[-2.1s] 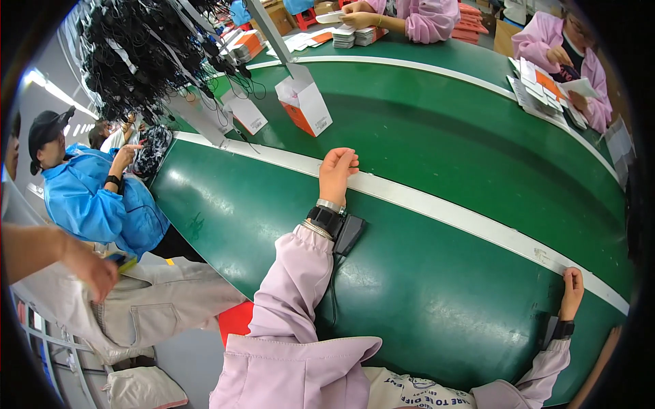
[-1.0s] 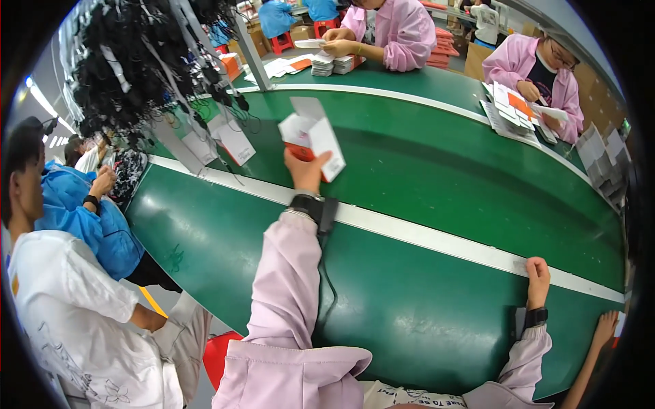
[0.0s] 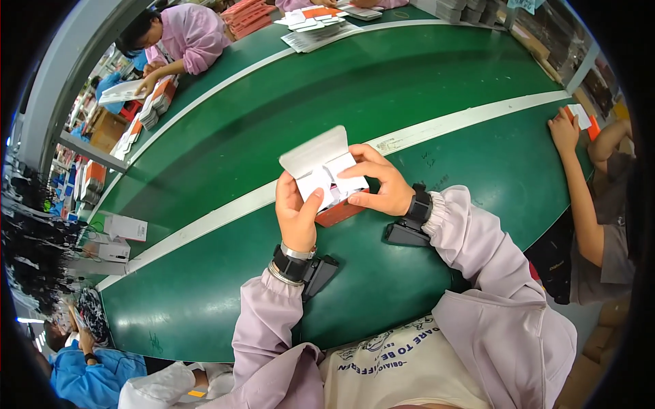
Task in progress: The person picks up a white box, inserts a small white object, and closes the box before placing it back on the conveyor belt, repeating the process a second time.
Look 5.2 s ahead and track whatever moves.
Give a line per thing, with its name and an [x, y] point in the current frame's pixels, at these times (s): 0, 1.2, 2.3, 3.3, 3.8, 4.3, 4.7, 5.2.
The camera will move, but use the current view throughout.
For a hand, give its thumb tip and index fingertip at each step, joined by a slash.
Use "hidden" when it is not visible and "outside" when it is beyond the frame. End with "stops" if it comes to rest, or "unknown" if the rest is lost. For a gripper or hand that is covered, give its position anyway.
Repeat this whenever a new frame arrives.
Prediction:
white and orange box: [330, 186] [333, 192] [551, 111] stops
left hand: [314, 189]/[311, 181] [326, 206]/[324, 194] [212, 189]/[217, 185] [214, 190]/[218, 185] [215, 189]/[219, 185] stops
right hand: [353, 205]/[345, 162] [349, 211]/[346, 201] [469, 124]/[472, 118] [449, 133]/[449, 134] [449, 134]/[449, 134] [449, 134]/[450, 135] [451, 133]/[452, 134] [456, 132]/[456, 133]

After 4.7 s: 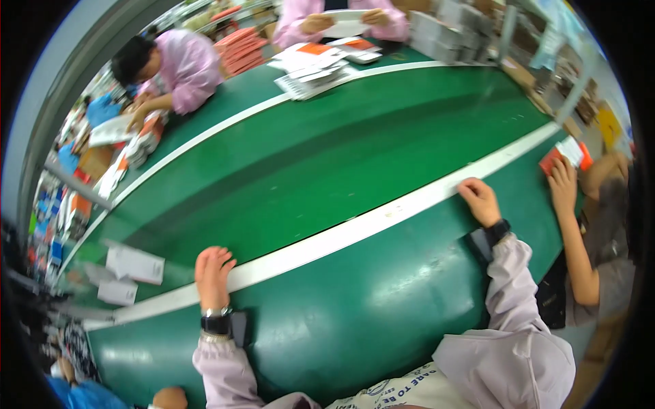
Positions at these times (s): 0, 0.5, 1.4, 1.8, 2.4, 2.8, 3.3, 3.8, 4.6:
white and orange box: [136, 265] [136, 265] [146, 260] [246, 238] [375, 247] [376, 248] [373, 247] [375, 246] [365, 249]
left hand: [212, 255]/[216, 249] [215, 253]/[219, 249] [159, 261]/[140, 267] [264, 250]/[221, 239] [343, 244]/[308, 226] [339, 244]/[321, 228] [330, 248]/[328, 233] [331, 243]/[335, 229] [329, 241]/[330, 228]
right hand: [462, 189]/[462, 189] [465, 186]/[465, 187] [460, 186]/[460, 188] [402, 228]/[407, 219] [368, 255]/[379, 215] [369, 256]/[371, 232] [369, 261]/[371, 240] [366, 263]/[366, 253] [364, 268]/[366, 256]

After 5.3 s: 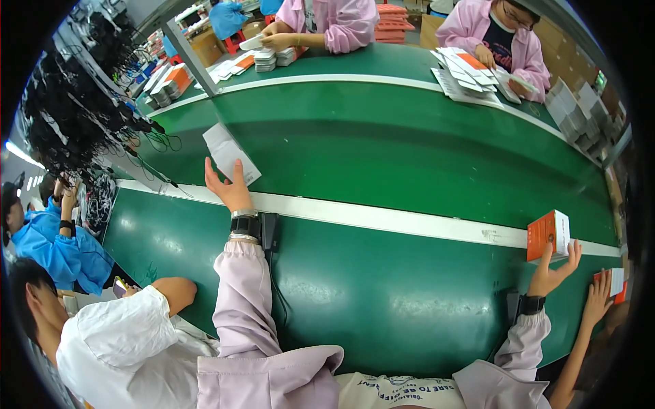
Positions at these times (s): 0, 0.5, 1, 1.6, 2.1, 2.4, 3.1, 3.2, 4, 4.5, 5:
white and orange box: [233, 158] [273, 167] [425, 205] [414, 230] [420, 241] [425, 242] [427, 241] [428, 241] [564, 249] [568, 253] [568, 253]
left hand: [233, 163]/[216, 166] [283, 173]/[278, 181] [424, 248]/[419, 228] [404, 223]/[414, 206] [407, 242]/[418, 231] [426, 258]/[429, 225] [419, 253]/[423, 238] [420, 256]/[426, 243] [308, 170]/[314, 169] [315, 173]/[320, 173] [315, 173]/[319, 174]
right hand: [555, 244]/[567, 244] [459, 259]/[467, 251] [430, 249]/[471, 213] [440, 260]/[447, 237] [433, 268]/[447, 245] [433, 261]/[447, 242] [435, 261]/[440, 255] [435, 262]/[438, 257] [568, 253]/[575, 249] [534, 247]/[535, 246] [528, 246]/[528, 248]

